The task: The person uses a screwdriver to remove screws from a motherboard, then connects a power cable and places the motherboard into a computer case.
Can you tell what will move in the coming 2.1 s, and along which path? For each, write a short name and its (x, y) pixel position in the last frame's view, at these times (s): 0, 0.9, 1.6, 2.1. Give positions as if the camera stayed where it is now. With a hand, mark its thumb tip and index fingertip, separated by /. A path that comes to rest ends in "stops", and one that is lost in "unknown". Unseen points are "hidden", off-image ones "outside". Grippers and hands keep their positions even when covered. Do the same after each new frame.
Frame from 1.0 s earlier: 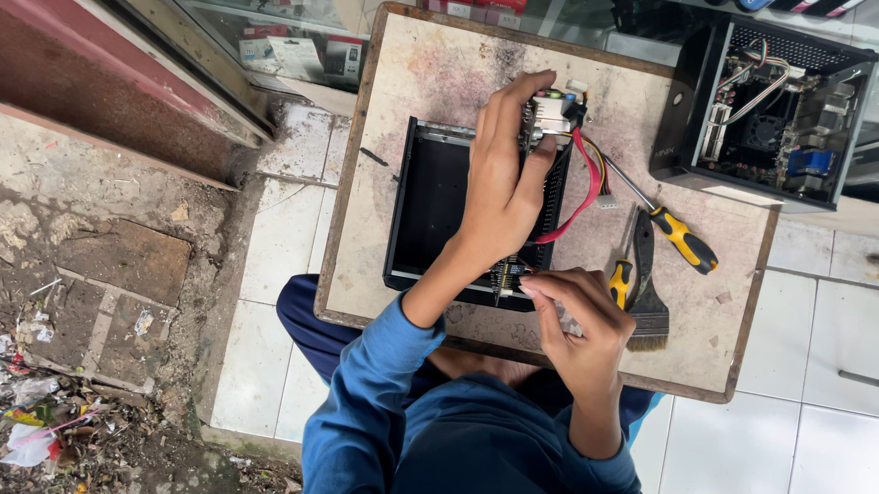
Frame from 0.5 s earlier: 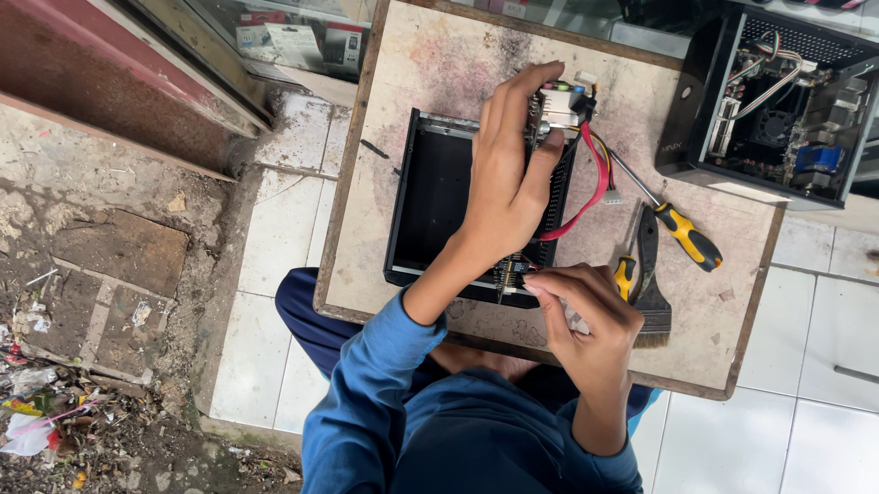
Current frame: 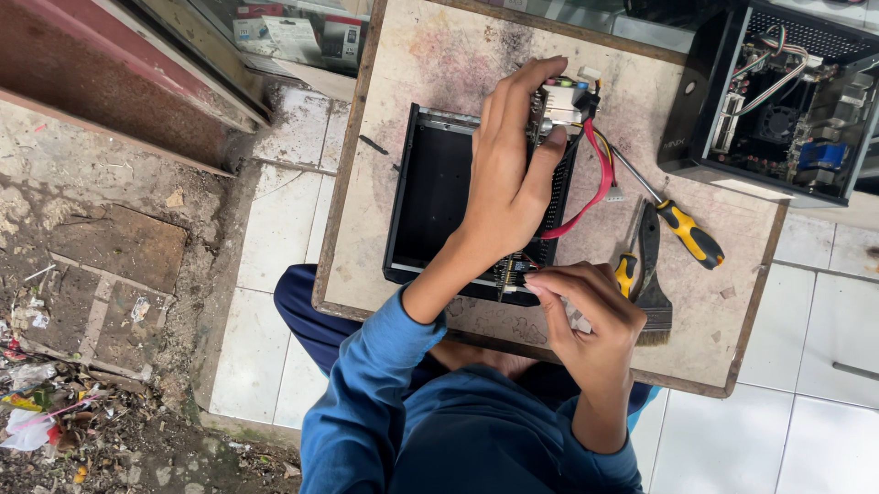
thin wire with small connector: (527, 279) (530, 278) (535, 285) (543, 300)
right hand: (539, 277)/(529, 281) (540, 276)/(536, 278) (547, 286)/(540, 288) (567, 311)/(587, 313)

